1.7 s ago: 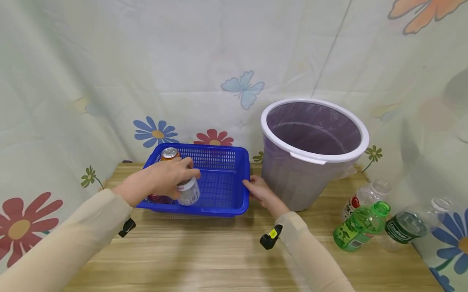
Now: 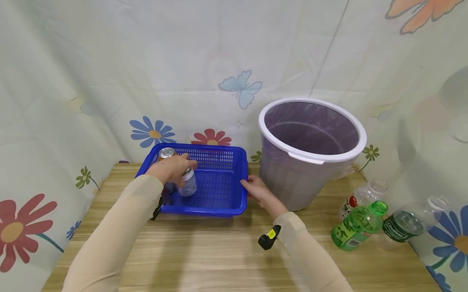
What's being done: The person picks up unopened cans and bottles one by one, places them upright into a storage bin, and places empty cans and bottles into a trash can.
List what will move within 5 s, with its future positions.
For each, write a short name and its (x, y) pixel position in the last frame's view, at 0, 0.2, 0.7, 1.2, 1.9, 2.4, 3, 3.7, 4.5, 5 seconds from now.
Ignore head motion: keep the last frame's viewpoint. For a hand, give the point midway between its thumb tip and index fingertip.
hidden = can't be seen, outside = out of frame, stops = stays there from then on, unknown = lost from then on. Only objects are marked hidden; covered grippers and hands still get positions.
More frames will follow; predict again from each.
silver-white drink can: (186, 182) (186, 182) (187, 182) (186, 180) (186, 174) (187, 170) (189, 168) stops
left hand: (196, 176) (196, 176) (196, 176) (195, 174) (195, 167) (195, 163) (197, 160) stops

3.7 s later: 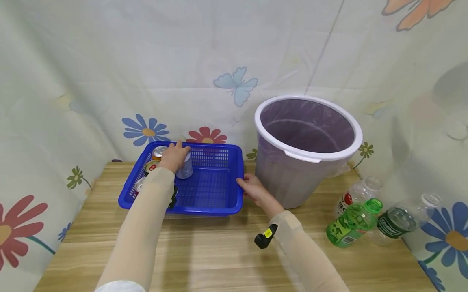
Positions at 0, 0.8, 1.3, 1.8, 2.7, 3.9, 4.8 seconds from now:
left hand: (191, 156) (193, 157) (192, 158) (191, 161) (202, 174) (226, 155) (254, 129)
right hand: (240, 179) (240, 179) (242, 181) (246, 184) (250, 200) (282, 208) (311, 203)

